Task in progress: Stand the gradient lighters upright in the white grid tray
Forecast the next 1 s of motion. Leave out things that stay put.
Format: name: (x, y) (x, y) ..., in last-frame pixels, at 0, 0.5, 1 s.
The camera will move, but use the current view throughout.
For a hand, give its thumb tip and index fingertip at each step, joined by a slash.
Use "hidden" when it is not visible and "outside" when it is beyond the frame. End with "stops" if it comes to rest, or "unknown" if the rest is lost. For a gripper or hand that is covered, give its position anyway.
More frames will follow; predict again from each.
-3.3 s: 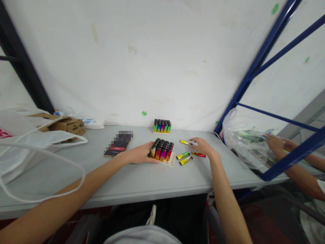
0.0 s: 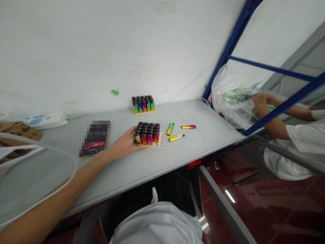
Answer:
left hand: (148, 146)/(145, 131) (149, 147)/(146, 130) (142, 149)/(136, 129)

